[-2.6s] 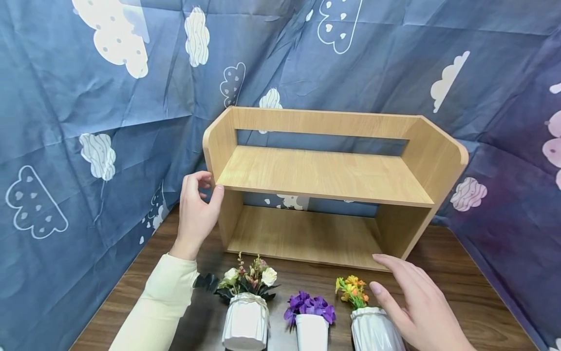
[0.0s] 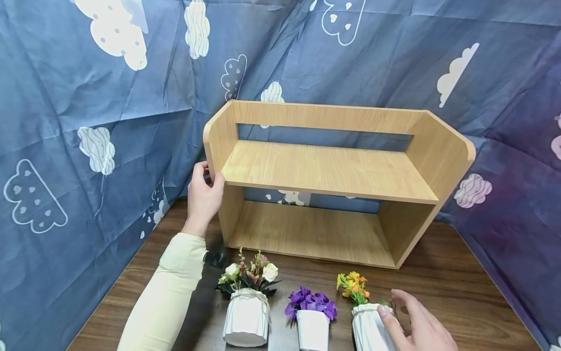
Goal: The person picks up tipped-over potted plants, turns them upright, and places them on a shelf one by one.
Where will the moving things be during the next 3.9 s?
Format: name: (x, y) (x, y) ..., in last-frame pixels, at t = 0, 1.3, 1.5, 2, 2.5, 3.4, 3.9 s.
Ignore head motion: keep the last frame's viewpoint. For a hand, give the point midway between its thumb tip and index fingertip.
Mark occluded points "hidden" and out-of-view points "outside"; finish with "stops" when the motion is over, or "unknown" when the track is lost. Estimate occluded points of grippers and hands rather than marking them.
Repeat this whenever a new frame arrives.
right hand: (395, 297) (396, 311) (399, 315) (400, 322) (397, 324) (395, 321) (401, 313)

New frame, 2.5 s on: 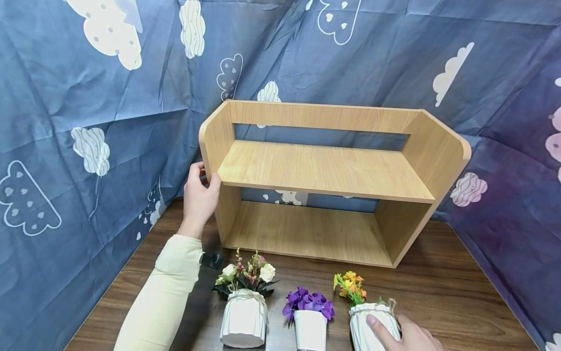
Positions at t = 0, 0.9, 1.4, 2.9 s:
right hand: (394, 323) (392, 320) (398, 312) (400, 316)

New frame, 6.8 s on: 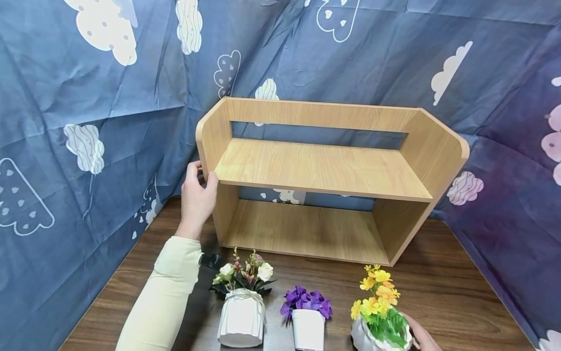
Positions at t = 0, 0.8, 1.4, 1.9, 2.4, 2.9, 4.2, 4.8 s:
white ribbed pot with yellow flowers: (381, 327) (388, 300) (402, 273) (405, 254) (403, 233) (399, 211) (397, 177) (393, 166)
right hand: (404, 327) (401, 304) (417, 276) (420, 258) (421, 239) (417, 217) (414, 179) (408, 168)

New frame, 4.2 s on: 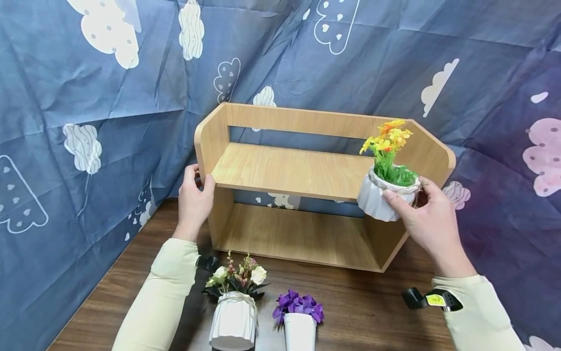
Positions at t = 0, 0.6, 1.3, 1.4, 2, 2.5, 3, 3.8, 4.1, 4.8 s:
white ribbed pot with yellow flowers: (388, 183) (385, 172) (381, 168) stops
right hand: (405, 186) (399, 175) (394, 170) (394, 168) (394, 166) (402, 165) (415, 172) (414, 201) (408, 212) (390, 232)

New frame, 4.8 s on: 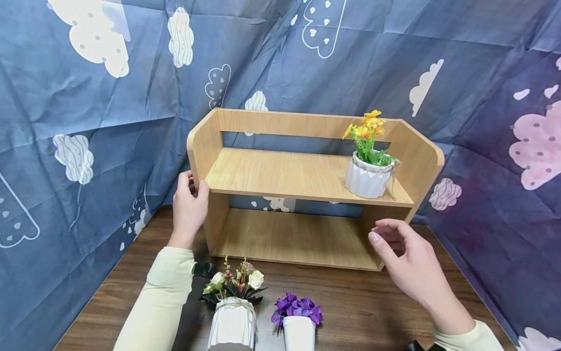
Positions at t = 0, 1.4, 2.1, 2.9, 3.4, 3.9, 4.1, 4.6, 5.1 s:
right hand: (382, 230) (358, 264) (349, 277) (339, 291) (333, 303) (330, 309) (327, 311) (321, 315) (317, 321)

